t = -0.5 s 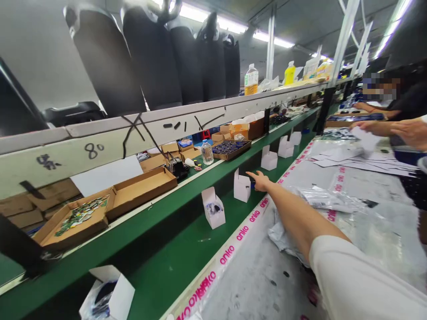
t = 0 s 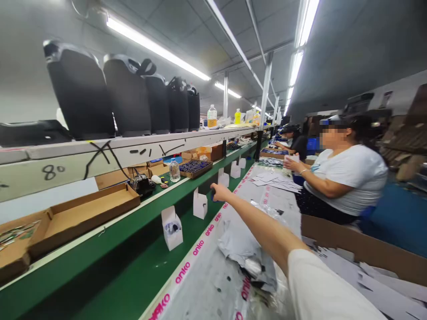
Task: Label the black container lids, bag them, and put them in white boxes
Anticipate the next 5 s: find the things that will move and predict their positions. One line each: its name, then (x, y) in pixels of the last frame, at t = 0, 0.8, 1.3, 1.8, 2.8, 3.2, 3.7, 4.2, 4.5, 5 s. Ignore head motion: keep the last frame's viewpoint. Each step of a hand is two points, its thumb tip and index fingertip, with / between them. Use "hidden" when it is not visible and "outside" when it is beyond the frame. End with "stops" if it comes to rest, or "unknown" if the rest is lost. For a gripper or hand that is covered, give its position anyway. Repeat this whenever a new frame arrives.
black round container lid: (205, 229) outside outside outside outside stops
right hand: (208, 195)/(209, 190) outside outside outside outside outside outside outside outside outside

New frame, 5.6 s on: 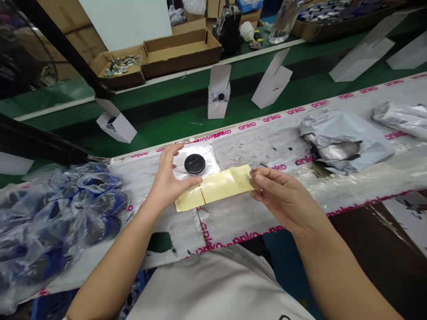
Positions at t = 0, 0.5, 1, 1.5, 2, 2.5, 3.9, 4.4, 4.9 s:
black round container lid: (195, 164) (197, 166) (198, 171) stops
yellow label sheets: (216, 187) (207, 190) stops
left hand: (202, 177)/(188, 151) (200, 178)/(194, 156) (199, 179)/(197, 159) stops
right hand: (253, 176)/(255, 181) (246, 181)/(246, 182) (207, 177)/(200, 177) (205, 174)/(197, 174) stops

